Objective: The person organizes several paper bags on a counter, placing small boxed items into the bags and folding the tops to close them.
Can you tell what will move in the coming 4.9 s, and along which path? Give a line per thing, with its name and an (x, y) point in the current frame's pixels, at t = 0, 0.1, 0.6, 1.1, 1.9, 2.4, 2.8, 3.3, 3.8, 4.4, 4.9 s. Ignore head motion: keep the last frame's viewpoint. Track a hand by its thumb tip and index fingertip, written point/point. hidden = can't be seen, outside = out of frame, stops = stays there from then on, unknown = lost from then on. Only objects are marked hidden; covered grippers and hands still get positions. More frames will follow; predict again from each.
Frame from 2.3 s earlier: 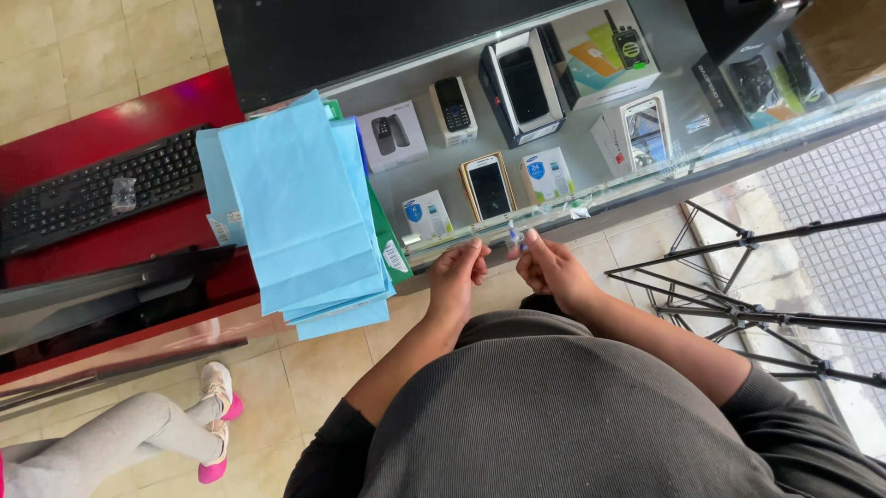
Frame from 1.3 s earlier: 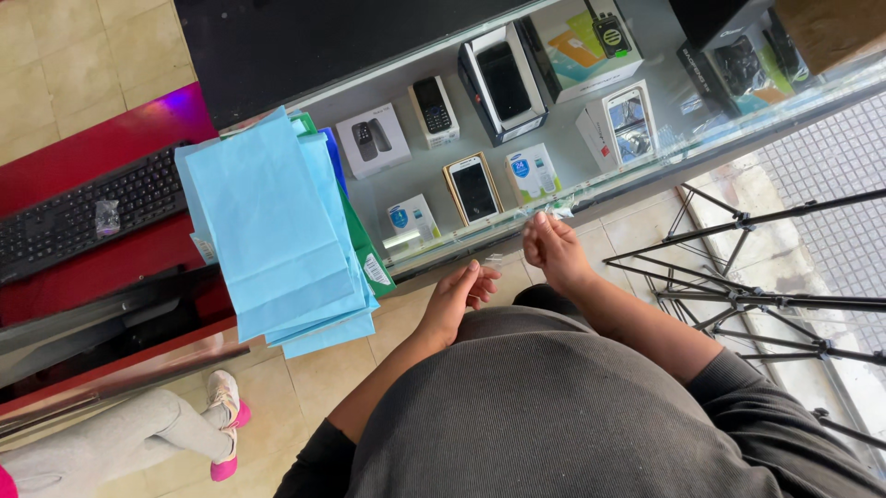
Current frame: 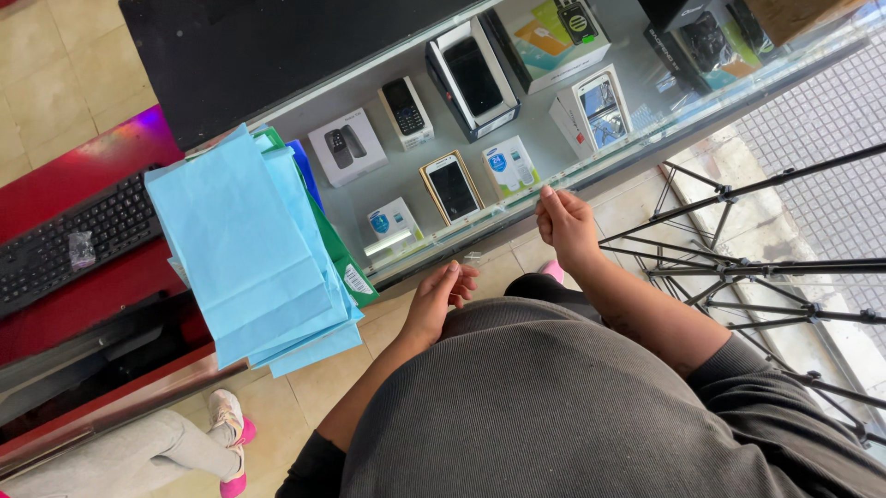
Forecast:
crumpled clear tape scraps with blue bits: (554, 191) (559, 191) (573, 201) (550, 217) (475, 289) (478, 284) (477, 293) (463, 295) (457, 303) (462, 307) (458, 317)
left hand: (457, 264)/(477, 272) (459, 263)/(478, 272) (463, 261)/(482, 272) (465, 265)/(483, 272) (466, 285)/(464, 281) (461, 273)/(468, 270) (482, 287)/(477, 276) (453, 290)/(455, 289) (446, 298)/(447, 297) (441, 296)/(451, 293) (440, 304)/(439, 304)
right hand: (549, 188)/(536, 212) (552, 190)/(540, 216) (560, 213)/(556, 228) (522, 237)/(542, 259) (500, 227)/(487, 203) (506, 237)/(510, 222) (477, 283)/(482, 275) (497, 226)/(493, 207) (494, 220)/(497, 220) (475, 236)/(475, 238) (434, 258)/(427, 247)

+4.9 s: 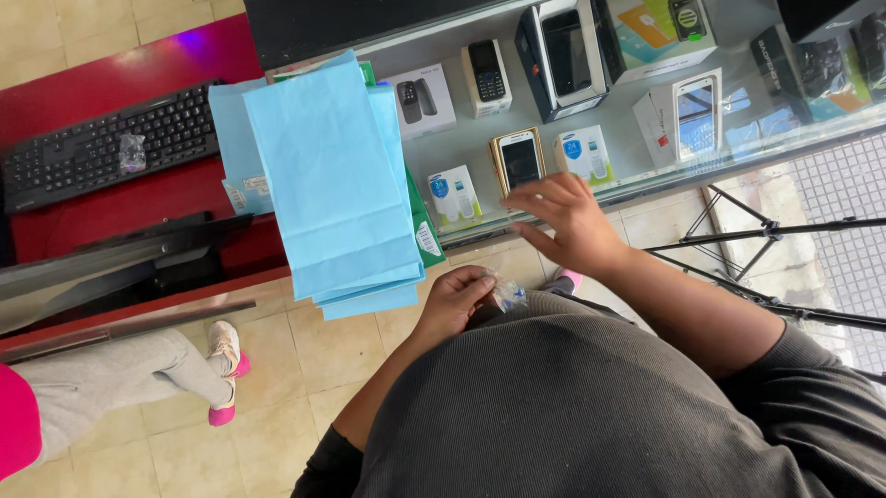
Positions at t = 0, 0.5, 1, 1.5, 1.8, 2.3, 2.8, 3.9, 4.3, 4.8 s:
crumpled clear tape scraps with blue bits: (509, 295) (508, 292) (509, 289) (504, 289) (506, 286) (514, 284) (630, 285) (742, 293) (740, 290) (702, 276)
left hand: (494, 279)/(491, 278) (494, 277)/(494, 277) (492, 270)/(489, 270) (486, 272)/(485, 269) (490, 269)/(489, 268) (499, 276)/(501, 273) (616, 284)/(607, 276) (729, 282)/(722, 270) (729, 277)/(721, 267) (692, 262)/(687, 251)
right hand: (512, 230)/(506, 217) (511, 219)/(513, 211) (517, 206)/(518, 200) (513, 237)/(522, 213) (513, 234)/(518, 230) (522, 251)/(524, 247) (652, 286)/(644, 279) (762, 156)/(754, 161) (769, 158)/(764, 161) (772, 160)/(769, 162)

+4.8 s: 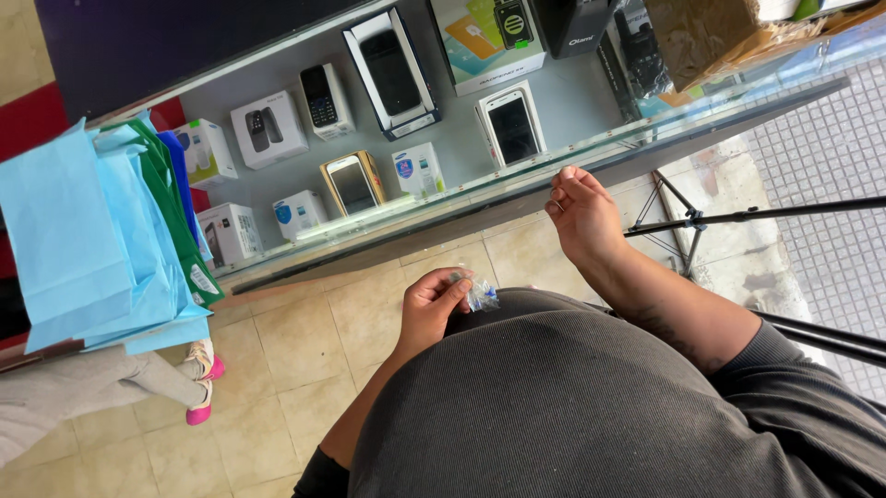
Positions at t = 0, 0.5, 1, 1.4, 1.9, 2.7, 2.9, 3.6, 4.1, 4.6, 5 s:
crumpled clear tape scraps with blue bits: (480, 295) (442, 292) (433, 281) (462, 291) (512, 312) (534, 329) (533, 328) (531, 313) (526, 323) (494, 326) (463, 327)
left hand: (469, 282)/(469, 270) (430, 279)/(433, 270) (420, 273)/(424, 266) (449, 283)/(457, 274) (503, 290)/(505, 285) (522, 309)/(524, 304) (522, 311)/(524, 307) (512, 299)/(515, 294) (511, 305)/(512, 302) (493, 307)/(492, 303) (462, 306)/(460, 303)
right hand: (566, 171)/(563, 174) (569, 172)/(568, 168) (431, 263)/(429, 268) (467, 279)/(476, 280) (633, 185)/(636, 163) (631, 134)/(639, 129) (633, 138)/(634, 142) (538, 294)/(537, 297) (525, 313)/(545, 302) (562, 184)/(568, 167) (547, 169)/(555, 172)

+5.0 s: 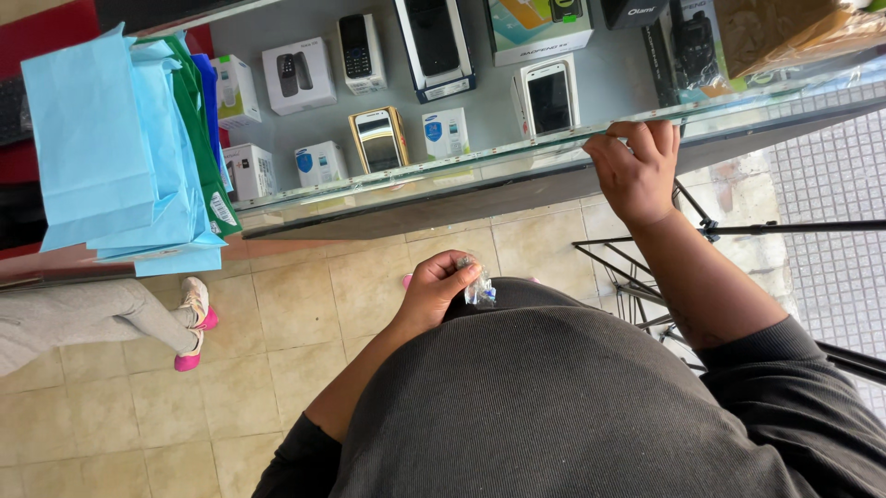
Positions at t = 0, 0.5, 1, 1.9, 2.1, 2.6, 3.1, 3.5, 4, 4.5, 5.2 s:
crumpled clear tape scraps with blue bits: (479, 290) (470, 290) (472, 297) (449, 307) (441, 306) (441, 295) (466, 272) (475, 294) (444, 310) (370, 284) (255, 312)
left hand: (481, 269)/(479, 267) (470, 269)/(469, 268) (474, 275)/(471, 275) (451, 283)/(448, 285) (442, 282)/(440, 285) (442, 274)/(441, 274) (459, 264)/(461, 258) (460, 279)/(460, 273) (436, 312)/(441, 303) (323, 309)/(313, 309) (264, 311)/(274, 309)
right hand: (587, 140)/(594, 145) (590, 177)/(606, 143) (579, 146)/(588, 145) (577, 143)/(583, 145) (582, 142)/(584, 145) (553, 200)/(553, 202) (476, 266)/(487, 270) (480, 330)/(447, 262) (441, 306)/(422, 264) (374, 280)/(364, 275) (234, 308)/(227, 302)

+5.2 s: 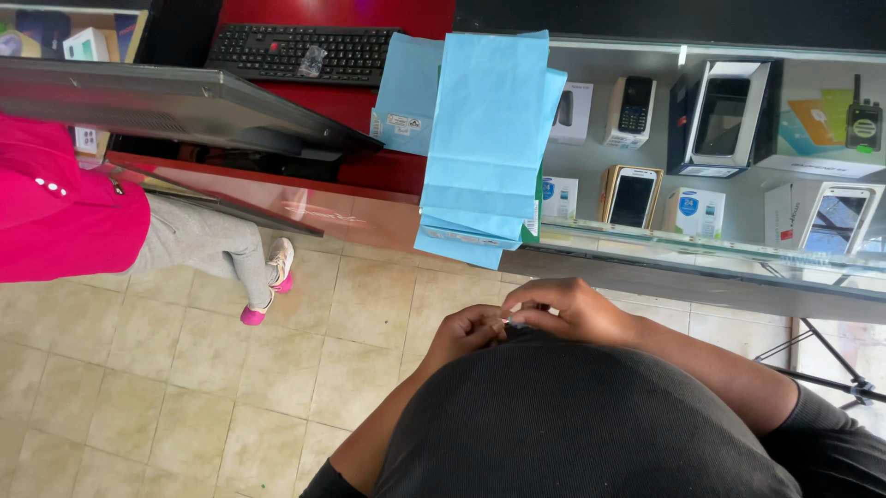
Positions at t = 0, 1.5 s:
left hand: (499, 320)/(507, 323) (301, 197)/(325, 229)
right hand: (515, 314)/(506, 305) (730, 304)/(726, 322)

